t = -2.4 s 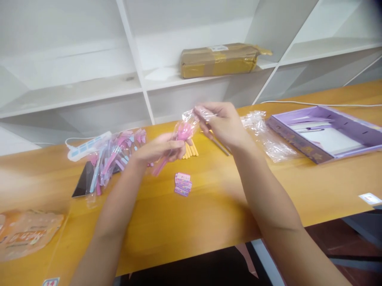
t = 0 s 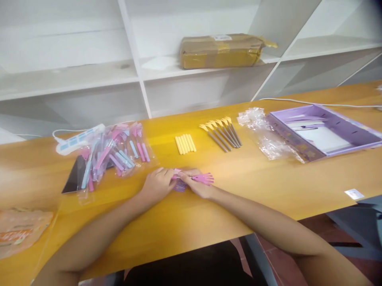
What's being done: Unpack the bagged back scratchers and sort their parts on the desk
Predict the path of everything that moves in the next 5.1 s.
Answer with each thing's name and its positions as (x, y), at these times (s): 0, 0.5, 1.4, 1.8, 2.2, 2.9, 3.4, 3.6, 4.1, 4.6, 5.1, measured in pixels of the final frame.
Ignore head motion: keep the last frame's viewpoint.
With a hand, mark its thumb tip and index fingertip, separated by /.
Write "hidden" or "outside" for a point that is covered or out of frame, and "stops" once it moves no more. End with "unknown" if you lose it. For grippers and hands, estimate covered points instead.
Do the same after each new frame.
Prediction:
pink back scratcher with metal shaft: (195, 178) (197, 187) (196, 187) (196, 189) (192, 208) (196, 212) (195, 211) (196, 207) (204, 231) (208, 240) (212, 143)
left hand: (173, 178)/(172, 179) (170, 170)/(165, 180) (164, 164)/(160, 175) (168, 166)/(164, 176) (177, 175)/(172, 183) (176, 179)/(171, 189) (173, 175)/(168, 186) (175, 177)/(169, 187) (183, 186)/(175, 197) (178, 183)/(170, 190) (160, 167)/(154, 178)
right hand: (176, 175)/(182, 186) (173, 182)/(187, 191) (178, 181)/(191, 191) (180, 180)/(182, 182) (170, 210)/(185, 202) (174, 203)/(190, 207) (173, 201)/(181, 205) (174, 200)/(170, 198) (175, 215)/(196, 222) (177, 230)/(190, 233) (279, 127)/(234, 145)

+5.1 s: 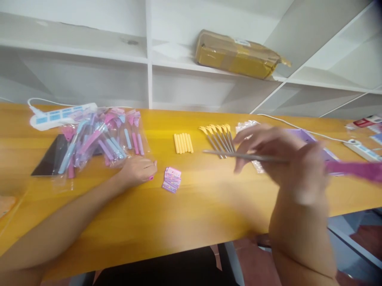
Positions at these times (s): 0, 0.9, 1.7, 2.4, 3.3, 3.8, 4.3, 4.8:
pink handle grip: (151, 177) (152, 174) (152, 173) (162, 171) (192, 140) (190, 143) stops
left hand: (155, 163)/(147, 174) (154, 167)/(149, 175) (151, 167)/(148, 174) (167, 166)/(168, 164) (162, 163)/(166, 164) (163, 164)/(166, 167) (168, 155)/(170, 149) (177, 154)/(178, 142)
right hand: (311, 149)/(247, 157) (236, 140)/(239, 141) (238, 133)/(239, 136) (164, 188)/(156, 158) (191, 153)/(187, 129) (192, 155)/(186, 132) (192, 157)/(190, 135) (189, 157)/(185, 136)

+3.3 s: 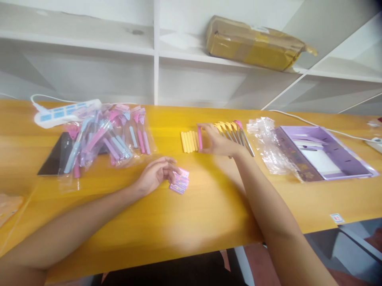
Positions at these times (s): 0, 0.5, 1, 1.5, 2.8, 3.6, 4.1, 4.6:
pink handle grip: (200, 138) (198, 141) (199, 141) (196, 141) (206, 151) (208, 152) (206, 148) (205, 144)
left hand: (169, 163)/(174, 164) (171, 164)/(173, 167) (175, 154)/(177, 147) (184, 152)/(185, 140) (183, 152)/(184, 142) (183, 153)/(185, 139) stops
right hand: (200, 151)/(196, 126) (200, 153)/(194, 129) (200, 156)/(197, 132) (196, 156)/(192, 133) (198, 147)/(198, 130) (206, 160)/(199, 136) unknown

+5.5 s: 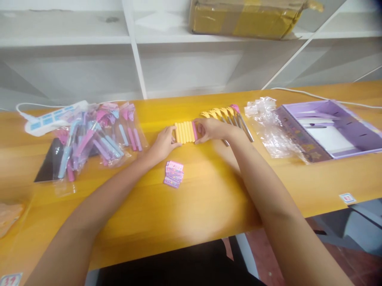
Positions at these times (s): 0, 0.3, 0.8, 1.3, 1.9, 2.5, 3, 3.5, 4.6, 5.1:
pink back scratcher with metal shaft: hidden hidden hidden hidden hidden hidden (130, 118) (130, 118) (117, 112) (155, 102)
pink handle grip: hidden hidden hidden hidden hidden hidden (136, 139) (136, 139) (124, 143) hidden
clear plastic sleeve: hidden hidden hidden hidden hidden hidden (134, 130) (134, 130) (121, 131) (159, 99)
left hand: (179, 145)/(178, 130) (182, 146)/(180, 131) (181, 148)/(178, 133) (181, 148)/(178, 133) (182, 148)/(179, 133) (182, 147)/(179, 133) (177, 138)/(173, 124) (130, 119)/(123, 117) (122, 115)/(118, 117) (142, 110)/(163, 68)
right hand: (196, 145)/(193, 130) (198, 146)/(200, 132) (200, 143)/(198, 131) (197, 144)/(193, 127) (196, 144)/(192, 125) (195, 145)/(191, 124) (202, 135)/(202, 116) (192, 120)/(192, 114) (198, 128)/(199, 116) (179, 117)/(170, 78)

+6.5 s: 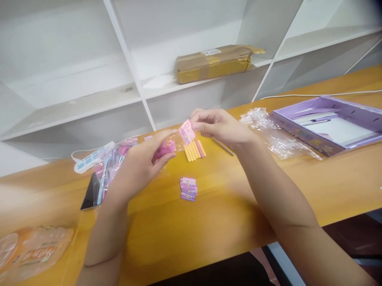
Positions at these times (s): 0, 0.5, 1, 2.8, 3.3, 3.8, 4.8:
pink back scratcher with metal shaft: (167, 148) (156, 143) (184, 148) (174, 153) (197, 171) (205, 188) (208, 203)
pink handle grip: hidden hidden (180, 175) (162, 178) (169, 201) hidden hidden
clear plastic sleeve: (170, 143) (168, 136) (186, 140) (260, 122) (276, 139) stops
pink label card: (187, 132) (188, 178) stops
left hand: (171, 153)/(173, 132) (163, 146)/(162, 128) (191, 157)/(190, 161) (183, 157)/(187, 161) (195, 185)/(196, 164) (190, 196)/(187, 197) (179, 187)/(179, 192)
right hand: (188, 124)/(192, 130) (187, 173)/(187, 169) (184, 124)/(186, 132) (247, 111)/(242, 107) (194, 168)/(202, 181) (191, 186)/(204, 193) (187, 195)/(201, 204)

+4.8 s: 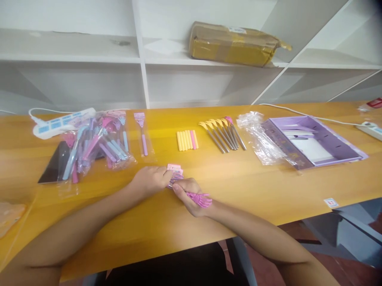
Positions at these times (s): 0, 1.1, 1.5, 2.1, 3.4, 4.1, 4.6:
pink back scratcher with metal shaft: (192, 195) (198, 189) (202, 191) (209, 190) (281, 104) (233, 126) (232, 126)
left hand: (164, 175)/(163, 179) (166, 176)/(166, 175) (166, 172)/(164, 175) (162, 174)/(161, 178) (155, 174)/(153, 179) (155, 174)/(157, 179) (156, 174)/(159, 175)
right hand: (174, 186)/(186, 196) (175, 178)/(186, 196) (178, 178)/(191, 194) (180, 180)/(188, 186) (255, 119)/(259, 119) (233, 127)/(234, 129) (235, 131)/(233, 131)

